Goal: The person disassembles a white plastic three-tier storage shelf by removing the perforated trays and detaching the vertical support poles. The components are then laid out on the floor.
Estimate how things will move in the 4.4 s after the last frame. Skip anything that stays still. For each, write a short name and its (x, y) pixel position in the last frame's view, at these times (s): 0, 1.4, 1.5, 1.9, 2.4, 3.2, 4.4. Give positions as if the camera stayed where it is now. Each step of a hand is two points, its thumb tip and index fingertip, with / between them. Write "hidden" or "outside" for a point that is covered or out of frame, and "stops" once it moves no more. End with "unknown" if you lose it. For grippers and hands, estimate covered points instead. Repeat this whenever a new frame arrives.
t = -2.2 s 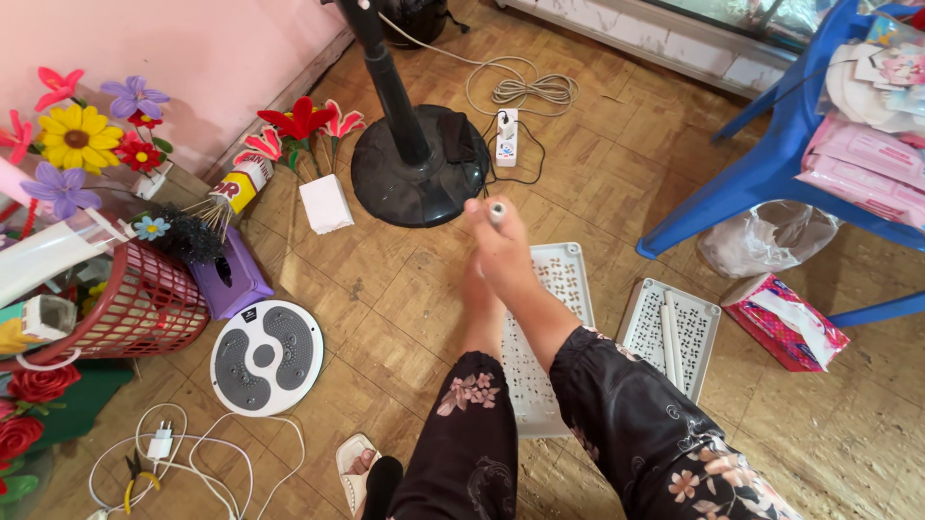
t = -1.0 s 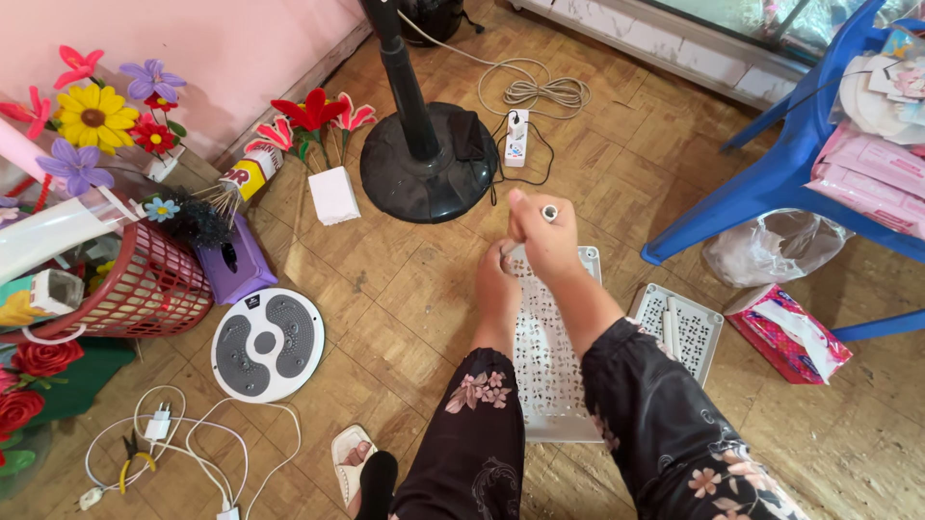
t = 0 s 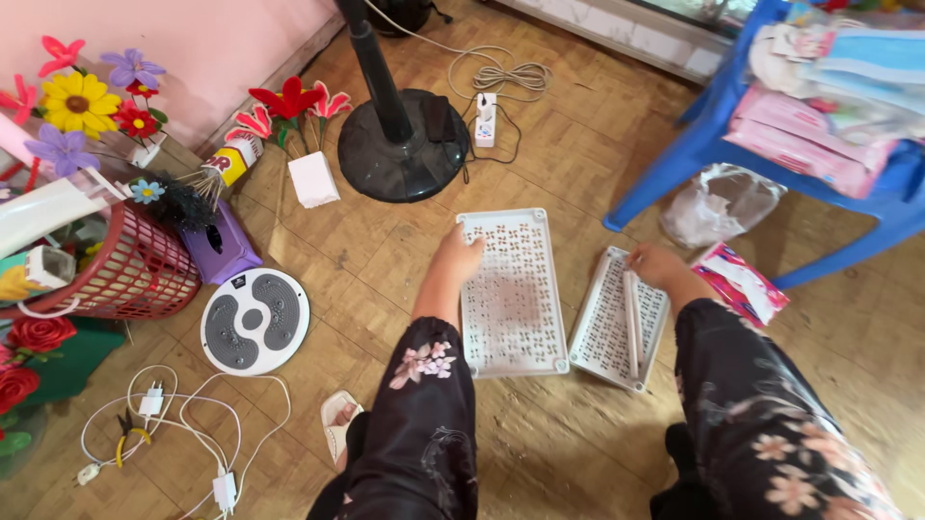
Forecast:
white perforated tray: (510, 293) (523, 265) (527, 258) (525, 255) (495, 267) (475, 276) (454, 296)
white plastic pole: (633, 311) (663, 339) stops
left hand: (482, 234)/(463, 218) (484, 353)/(477, 325) (489, 347)/(484, 323) (492, 348)/(491, 334) (437, 312)/(441, 305) (446, 341)/(427, 334) (473, 337)/(463, 306)
right hand: (625, 265)/(627, 261) (574, 300)/(569, 312) (579, 295)/(572, 308) (578, 284)/(569, 292) (528, 345)/(498, 333) (473, 373)/(469, 363) (544, 321)/(534, 311)

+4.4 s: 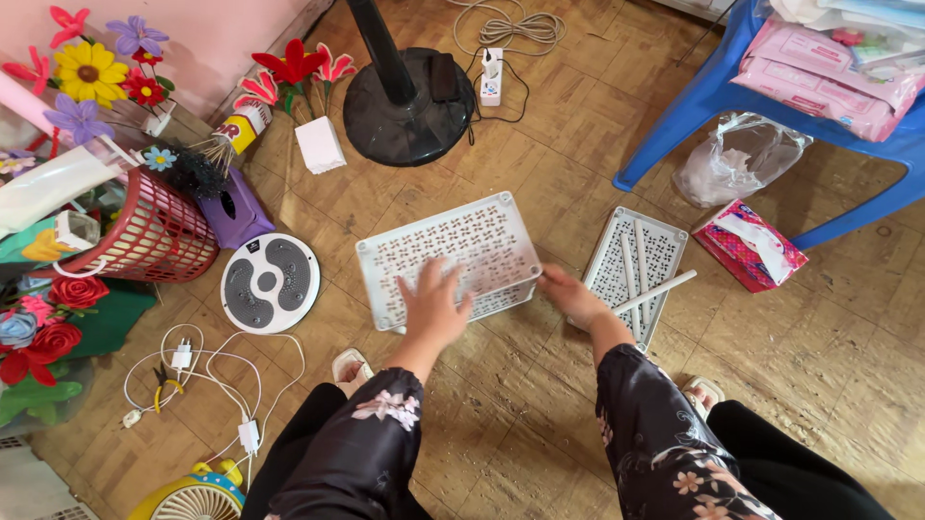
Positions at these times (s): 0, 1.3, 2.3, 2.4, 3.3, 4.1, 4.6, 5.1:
white perforated tray: (449, 259) (482, 271) (490, 258) (492, 252) (618, 196) (680, 314) (634, 264) (630, 275)
left hand: (467, 297)/(458, 267) (491, 322)/(510, 316) (455, 302)/(418, 255) (410, 287)/(361, 261) (406, 264)/(408, 249) (440, 204)/(426, 176) (489, 286)/(493, 267) (489, 278)/(495, 268)
right hand: (538, 282)/(530, 273) (570, 250)/(557, 237) (565, 237)/(562, 241) (568, 245)/(568, 250) (651, 266)/(635, 255) (699, 387)/(698, 394) (655, 321)/(648, 317) (591, 343)/(615, 327)

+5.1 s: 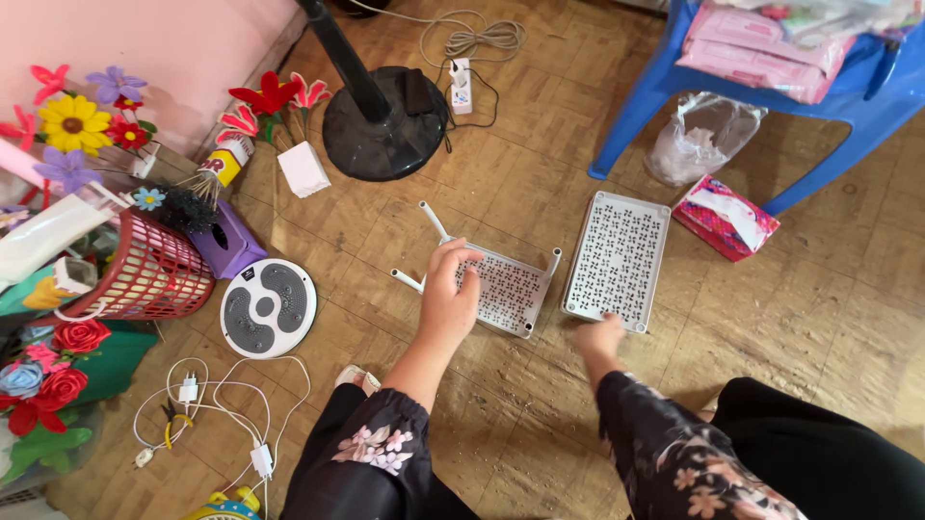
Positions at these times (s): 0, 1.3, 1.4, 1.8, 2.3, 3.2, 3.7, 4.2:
white perforated tray: (500, 289) (446, 232) (432, 224) (436, 214) (410, 203) (405, 204) (414, 236) (433, 253)
white plastic pole: (528, 328) (597, 300) (592, 288) (587, 277) (585, 294) (548, 306) (642, 268) hidden
white plastic pole: (554, 263) (631, 182) (613, 174) (615, 166) (604, 169) (589, 199) (566, 256) (576, 245)
white plastic pole: (408, 280) (360, 115) (343, 118) (344, 107) (359, 116) (355, 51) (399, 83) (391, 108)
white plastic pole: (434, 221) (429, 28) (408, 24) (411, 21) (408, 4) (429, 11) (467, 80) (463, 112)
left hand: (473, 271)/(477, 261) (487, 291)/(466, 265) (478, 284)/(457, 260) (478, 276)/(458, 251) (466, 275)/(438, 247) (434, 267)/(410, 239) (421, 283)/(411, 263) (438, 285)/(434, 268)
right hand: (586, 329)/(608, 312) (568, 304)/(574, 303) (560, 291)/(572, 296) (563, 280)/(578, 285) (625, 262)/(619, 279) (613, 271)/(632, 303) (660, 228)/(653, 253) (642, 264)/(644, 243)

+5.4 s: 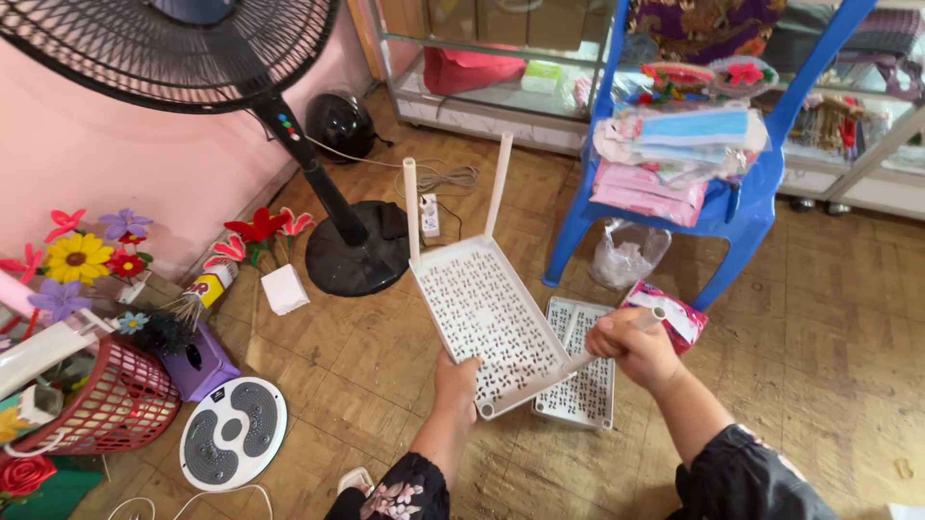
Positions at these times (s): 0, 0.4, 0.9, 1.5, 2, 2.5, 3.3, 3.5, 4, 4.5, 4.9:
white perforated tray: (487, 324) (480, 323) (459, 313) (442, 309) (458, 312) (493, 316) (526, 317) (530, 315) (485, 291) (448, 300) (475, 291)
white plastic pole: (610, 341) (628, 322) (585, 302) (602, 304) (552, 317) stops
white plastic pole: (412, 209) (422, 204) (421, 200) (447, 198) (438, 190) (505, 195) (575, 294) (581, 289) (611, 294) (603, 311) (580, 323)
white plastic pole: (499, 185) (499, 186) (486, 186) (497, 202) (499, 193) (568, 206) (564, 236) (563, 243) (560, 262) (533, 225) (567, 256)
left hand: (478, 356)/(472, 339) (474, 359)/(461, 343) (459, 350)/(445, 336) (434, 347)/(425, 329) (450, 347)/(442, 329) (473, 349)/(466, 333) (478, 365)/(483, 342) (480, 365)/(485, 340) (460, 356)/(452, 331) (434, 340)/(426, 323) (451, 349)/(441, 325)
right hand: (606, 315)/(626, 343) (619, 287)/(627, 323) (601, 293)/(600, 310) (620, 331)/(615, 329) (599, 362)/(596, 326) (584, 313)/(586, 303) (578, 293)/(582, 289) (579, 288)/(580, 290) (606, 282)/(610, 282) (611, 336)/(608, 320) (603, 297)/(604, 293)

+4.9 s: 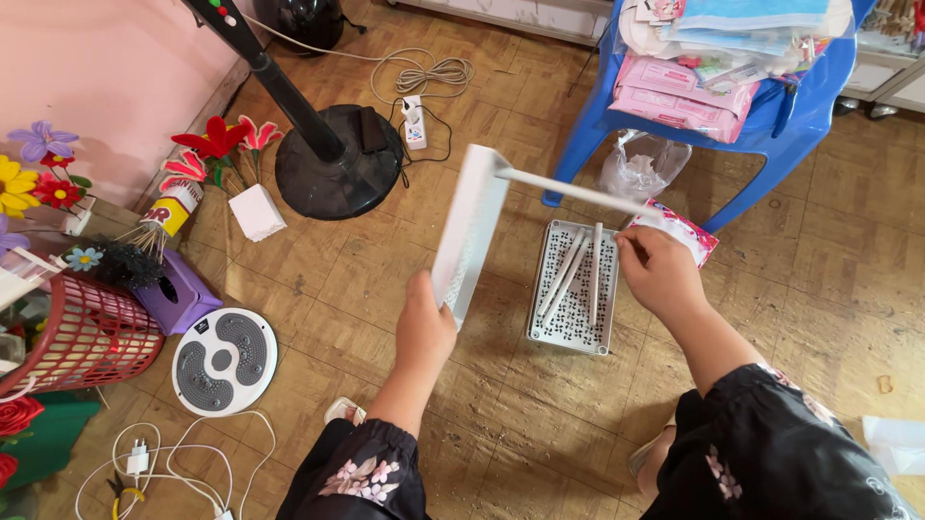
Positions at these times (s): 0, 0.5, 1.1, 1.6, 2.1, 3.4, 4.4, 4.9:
white perforated tray: (470, 235) (551, 260) (517, 235) (457, 227) (505, 222) (567, 263) (565, 234) (472, 254)
white plastic pole: (581, 194) (626, 240) (633, 288) (592, 294) hidden hidden hidden hidden
left hand: (443, 302)/(431, 275) (475, 321)/(481, 290) (457, 308)/(457, 273) (432, 293)/(421, 265) (480, 252)/(475, 244) (528, 285)/(522, 272) (511, 281)/(504, 273) (431, 309)/(428, 305)
right hand: (621, 246)/(621, 239) (617, 250)/(626, 234) (613, 233)/(620, 233) (622, 238)/(647, 216) (630, 255)/(633, 254) (621, 313)/(620, 315) (592, 282)/(593, 275) (575, 310)/(582, 299)

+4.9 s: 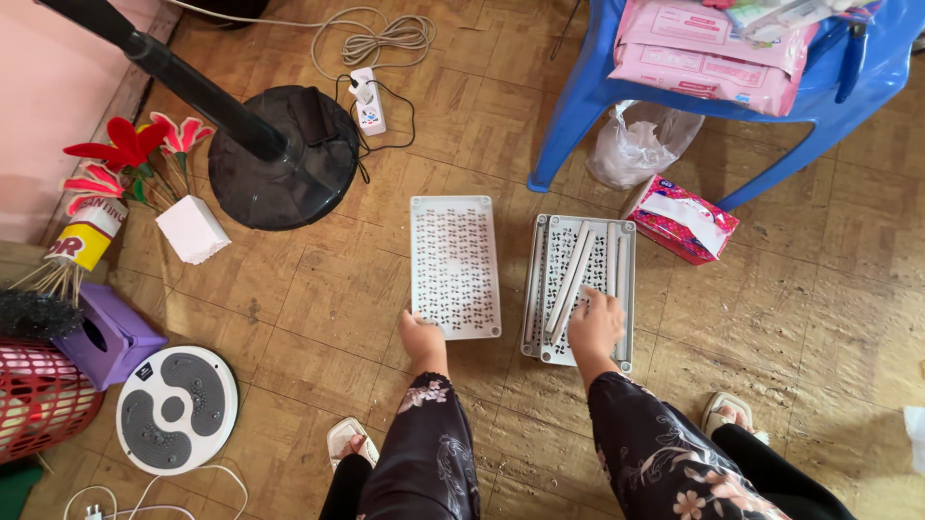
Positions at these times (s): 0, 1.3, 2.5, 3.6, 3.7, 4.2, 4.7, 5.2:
white perforated tray: (585, 290) (478, 271) stops
white perforated tray: (455, 267) (392, 266) (400, 274) stops
white perforated tray: hidden (578, 287) (604, 296) (582, 295) (584, 293) (634, 321) (575, 276) (550, 294)
white perforated tray: (532, 289) (532, 289) (532, 289) (532, 289) (532, 289) (586, 303) (636, 316) (636, 316)
left hand: (416, 316)/(412, 310) (425, 326)/(421, 320) (446, 333)/(440, 314) (461, 320)/(457, 302) (503, 322)/(506, 305) (588, 349)/(579, 333) (533, 314)/(527, 299) (505, 330)/(499, 318)
right hand: (580, 306)/(587, 291) (529, 300)/(532, 289) (617, 323)/(623, 324) (618, 316)/(617, 319) (620, 312)/(619, 322) (670, 344)/(666, 349) (620, 298)/(622, 292) (583, 311)/(592, 299)

